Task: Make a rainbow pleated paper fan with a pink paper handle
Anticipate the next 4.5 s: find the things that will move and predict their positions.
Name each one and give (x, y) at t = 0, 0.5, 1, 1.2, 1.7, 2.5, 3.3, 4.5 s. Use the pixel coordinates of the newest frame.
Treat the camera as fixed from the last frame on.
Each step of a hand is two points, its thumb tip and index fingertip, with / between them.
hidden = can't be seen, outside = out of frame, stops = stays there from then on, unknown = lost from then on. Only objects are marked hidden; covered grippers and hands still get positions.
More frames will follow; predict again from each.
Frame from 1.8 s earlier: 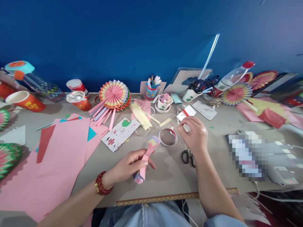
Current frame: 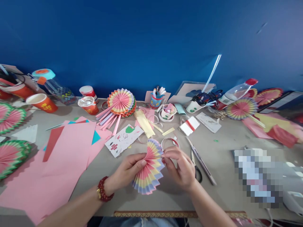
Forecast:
rainbow pleated paper fan: (149, 165) (149, 166) (150, 167) (150, 167) (151, 168) (152, 168) (151, 162) (147, 157)
left hand: (146, 160)/(153, 158) (146, 160)/(153, 158) (147, 163)/(154, 160) (147, 164)/(154, 162) (146, 161)/(153, 163) (149, 163)/(151, 169) (146, 158)/(147, 162) (142, 152)/(144, 156)
right hand: (166, 157)/(162, 157) (168, 157)/(164, 157) (170, 162)/(161, 160) (168, 166)/(161, 163) (167, 165)/(162, 164) (168, 160)/(165, 161) (169, 160)/(165, 162) (170, 161)/(166, 164)

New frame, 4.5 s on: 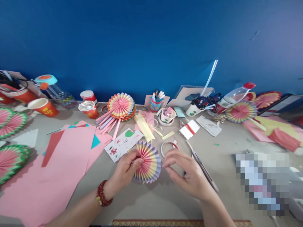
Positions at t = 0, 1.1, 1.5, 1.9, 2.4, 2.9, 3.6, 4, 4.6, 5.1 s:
rainbow pleated paper fan: (147, 162) (150, 167) (151, 173) (151, 184) (150, 180) (151, 180) (150, 183) (149, 183) (150, 187) (148, 190)
left hand: (142, 157)/(144, 161) (145, 161)/(145, 168) (150, 169)/(150, 174) (154, 173)/(150, 182) (148, 168)/(151, 173) (147, 170)/(150, 172) (145, 173)/(149, 172) (145, 171)/(147, 173) (146, 175)/(148, 180) (146, 174)/(148, 177)
right hand: (169, 167)/(166, 169) (167, 167)/(161, 169) (167, 163)/(158, 163) (162, 165)/(153, 166) (157, 171)/(153, 142) (154, 171)/(155, 150) (152, 173)/(152, 165) (153, 174)/(152, 174) (151, 180)/(146, 167) (153, 175)/(148, 171)

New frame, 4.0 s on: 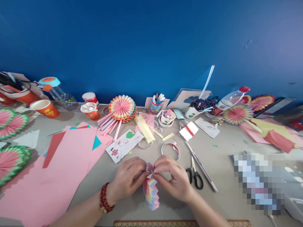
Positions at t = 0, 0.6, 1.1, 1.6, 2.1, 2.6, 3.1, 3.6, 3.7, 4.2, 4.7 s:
rainbow pleated paper fan: (151, 183) (152, 187) (150, 190) (147, 162) (149, 165) (147, 164) (144, 167) (145, 172) (145, 173) (145, 176) (135, 163)
left hand: (146, 171)/(148, 173) (147, 175)/(149, 180) (147, 174)/(150, 177) (143, 154)/(146, 153) (149, 166)/(150, 152) (149, 170)/(151, 161) (149, 166)/(153, 167) (151, 166)/(156, 177) (151, 167)/(155, 178) (151, 169)/(153, 173) (141, 153)/(142, 155)
right hand: (154, 174)/(154, 174) (153, 179)/(148, 167) (154, 174)/(150, 171) (156, 165)/(153, 145) (160, 159)/(155, 144) (157, 157)/(156, 145) (150, 164)/(154, 141) (156, 162)/(154, 144) (156, 161)/(154, 145) (160, 156)/(156, 142) (172, 147)/(168, 149)

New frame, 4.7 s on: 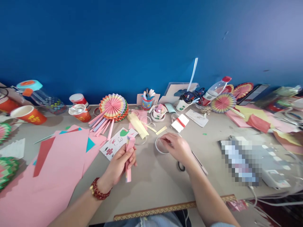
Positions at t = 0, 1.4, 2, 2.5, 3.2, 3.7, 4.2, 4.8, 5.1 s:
rainbow pleated paper fan: (129, 159) (131, 163) (121, 156) (121, 156) (121, 155) (122, 157) (123, 155) stops
roll of white double-sided tape: (163, 144) (148, 153) (135, 139) (135, 139) (135, 139) (138, 144) (137, 142) (134, 140) (135, 140)
left hand: (134, 148)/(136, 150) (139, 155)/(141, 156) (126, 143)/(130, 144) (124, 142)/(129, 143) (125, 142)/(129, 143) (126, 145)/(131, 147) (128, 142)/(132, 142) (125, 140)/(129, 139) (125, 141)/(129, 140)
right hand: (164, 140)/(161, 142) (153, 147)/(150, 154) (163, 133)/(160, 129) (165, 137)/(162, 137) (174, 128)/(171, 128) (147, 142)/(144, 146) (144, 153)/(139, 142) (146, 149)/(145, 151) (146, 149)/(147, 149)

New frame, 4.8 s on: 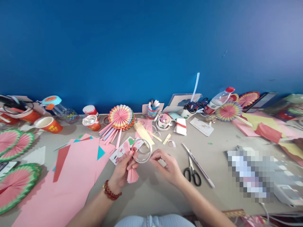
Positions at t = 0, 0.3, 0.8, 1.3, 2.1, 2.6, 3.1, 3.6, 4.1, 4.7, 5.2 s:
rainbow pleated paper fan: (131, 163) (131, 163) (130, 163) (134, 165) (130, 166) (130, 165) (128, 157) (138, 166) (138, 171) (137, 170) (134, 170)
roll of white double-sided tape: (142, 151) (143, 151) (141, 150) (147, 155) (142, 152) (143, 159) (146, 148) (143, 151) (141, 152) stops
left hand: (134, 151)/(137, 149) (134, 151)/(137, 150) (132, 150)/(136, 149) (138, 157)/(140, 153) (135, 153)/(138, 153) (134, 155)/(136, 156) (132, 154)/(134, 151) (137, 165)/(141, 167) (136, 166)/(142, 166) (135, 166)/(141, 162) (132, 167)/(138, 162)
right hand: (153, 161)/(152, 162) (153, 160)/(153, 160) (204, 159)/(206, 171) (213, 169)/(209, 159) (151, 156)/(147, 143) (152, 168)/(147, 151) (153, 152)/(154, 151) (148, 157)/(152, 152) (153, 157)/(154, 160) (156, 165)/(154, 168) (155, 172)/(151, 175)

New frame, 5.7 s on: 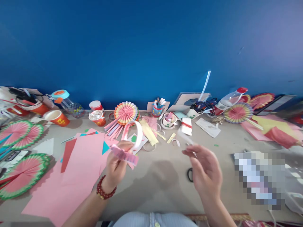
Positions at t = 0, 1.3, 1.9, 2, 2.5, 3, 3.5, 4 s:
rainbow pleated paper fan: (125, 156) (146, 176) stops
roll of white double-sided tape: (133, 135) (169, 172) stops
short strip of double-sided tape: (186, 141) hidden (150, 171) (150, 171) (151, 167) (150, 165) stops
left hand: (128, 153)/(132, 152) (151, 158)/(157, 165) (151, 157)/(155, 167) (151, 157)/(156, 167) (151, 157)/(162, 164) (150, 155)/(159, 163) (150, 154)/(156, 163) (151, 155)/(155, 161)
right hand: (193, 160)/(195, 149) (156, 153)/(160, 133) (153, 165)/(160, 166) (152, 164)/(158, 163) (152, 160)/(156, 158) (153, 159)/(155, 156) (153, 158)/(155, 156) (153, 157)/(153, 155)

